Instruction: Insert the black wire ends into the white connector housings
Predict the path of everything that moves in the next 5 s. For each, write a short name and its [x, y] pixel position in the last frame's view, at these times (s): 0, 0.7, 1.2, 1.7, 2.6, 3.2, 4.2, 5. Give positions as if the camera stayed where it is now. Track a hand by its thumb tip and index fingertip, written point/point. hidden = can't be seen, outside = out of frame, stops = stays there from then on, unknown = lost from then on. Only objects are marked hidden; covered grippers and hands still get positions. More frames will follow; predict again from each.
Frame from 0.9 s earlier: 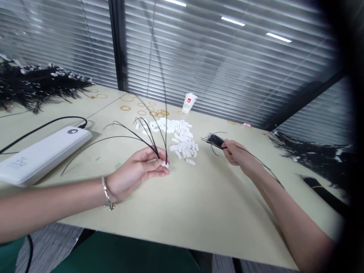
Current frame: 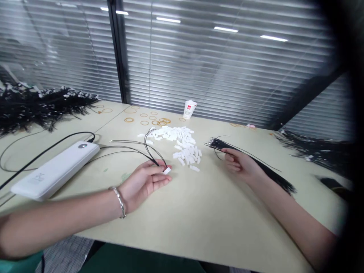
white connector housing with black wires: [167, 171] [169, 170] [179, 180] [180, 190] [181, 210] [179, 218] [179, 220] [177, 211]
single black wire: hidden hidden hidden hidden [284, 151] [245, 218] [235, 236] [238, 207]
left hand: [167, 168]/[166, 164] [172, 174]/[171, 164] [181, 187]/[180, 162] unknown
right hand: [227, 149]/[223, 152] [215, 153]/[215, 148] [218, 155]/[217, 151] [215, 159]/[215, 156] [244, 143]/[233, 143] [194, 218]/[199, 219] [203, 226]/[195, 235] [190, 207]/[190, 217]

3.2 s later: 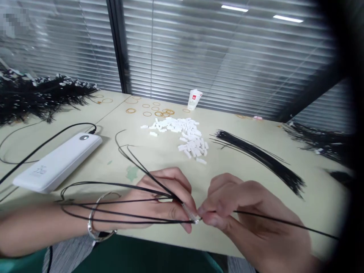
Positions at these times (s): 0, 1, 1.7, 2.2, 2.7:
white connector housing with black wires: [192, 215] [191, 217] [189, 206] [188, 203] [190, 201]
single black wire: [273, 218] [260, 237] [259, 205] [267, 219] [242, 183]
left hand: [193, 222]/[203, 217] [197, 223]/[192, 231] [196, 208]/[192, 211] [194, 200]/[192, 203] [196, 201]/[192, 209]
right hand: [208, 215]/[218, 218] [218, 223]/[214, 235] [202, 203]/[203, 213] [204, 210]/[194, 218] [221, 145]/[221, 147]

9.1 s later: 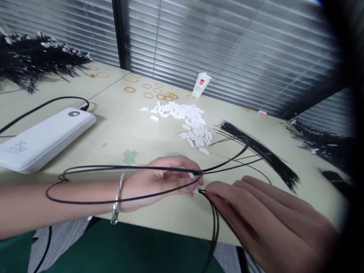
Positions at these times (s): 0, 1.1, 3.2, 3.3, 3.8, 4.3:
white connector housing with black wires: [194, 184] [190, 172] [193, 185] [192, 185] [192, 184] [190, 177]
single black wire: [242, 244] [259, 189] hidden hidden hidden hidden
left hand: [198, 183]/[204, 183] [196, 171]/[197, 175] [206, 185]/[201, 187] [203, 185]/[201, 185] [202, 184]/[201, 186] [194, 173]/[192, 163]
right hand: [219, 199]/[207, 190] [231, 178]/[225, 174] [221, 216]/[198, 194] [220, 213]/[196, 194] [208, 231]/[195, 208] [208, 178]/[202, 157]

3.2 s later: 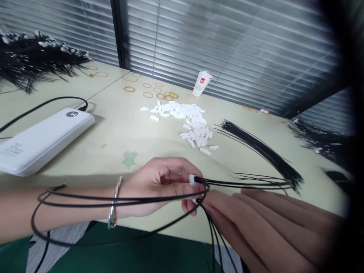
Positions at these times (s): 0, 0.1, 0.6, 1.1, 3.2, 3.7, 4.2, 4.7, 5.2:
white connector housing with black wires: [194, 188] [193, 188] [193, 187] [190, 180] hidden hidden [189, 168] [192, 177] [193, 180]
single black wire: hidden hidden hidden hidden hidden hidden [282, 109] [222, 191] [217, 193]
left hand: [208, 188]/[203, 190] [205, 188]/[203, 189] [204, 188]/[202, 189] [195, 175]/[192, 165] unknown
right hand: [224, 221]/[199, 198] [222, 218]/[197, 198] [210, 236]/[197, 212] [210, 181]/[203, 159] [232, 134]/[235, 128] [234, 129]/[235, 123] [274, 109]/[263, 104] [233, 193]/[227, 200] [231, 196]/[228, 205]

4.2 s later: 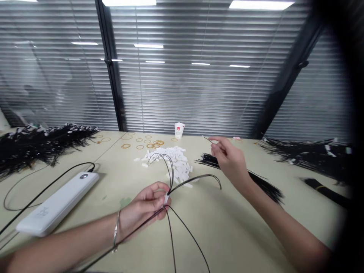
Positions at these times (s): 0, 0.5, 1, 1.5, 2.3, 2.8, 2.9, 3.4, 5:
white connector housing with black wires: [166, 201] [165, 206] [165, 208] [165, 208] [165, 209] [165, 209] [165, 208] [166, 207] [165, 199]
single black wire: [219, 146] [174, 209] [175, 212] [176, 214] [176, 216] [174, 216] [174, 216] [172, 214] [217, 199]
left hand: [166, 199]/[168, 193] [165, 205]/[164, 201] [164, 208]/[164, 200] [164, 209]/[165, 201] [165, 210]/[165, 201] [165, 208]/[164, 201] [166, 207]/[164, 201] [167, 208]/[163, 202] [169, 197]/[164, 195]
right hand: [214, 147]/[210, 144] [181, 209]/[177, 214] [184, 212]/[180, 218] [184, 220]/[179, 223] [185, 222]/[178, 223] [181, 221]/[180, 224] [181, 221]/[180, 224] [185, 217]/[176, 218] [202, 156]/[202, 152]

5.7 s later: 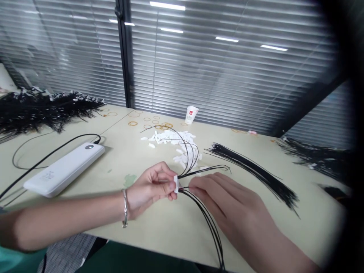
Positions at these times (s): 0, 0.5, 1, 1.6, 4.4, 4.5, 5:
single black wire: [189, 187] [186, 192] [253, 207] [245, 203] hidden hidden hidden
left hand: [178, 185]/[173, 180] [178, 189]/[174, 181] [178, 191]/[174, 183] [179, 186]/[178, 180] [173, 179]/[177, 176] [172, 177]/[176, 175] [170, 177]/[174, 174]
right hand: [201, 194]/[189, 193] [197, 193]/[189, 201] [196, 201]/[185, 204] [190, 199]/[183, 201] unknown

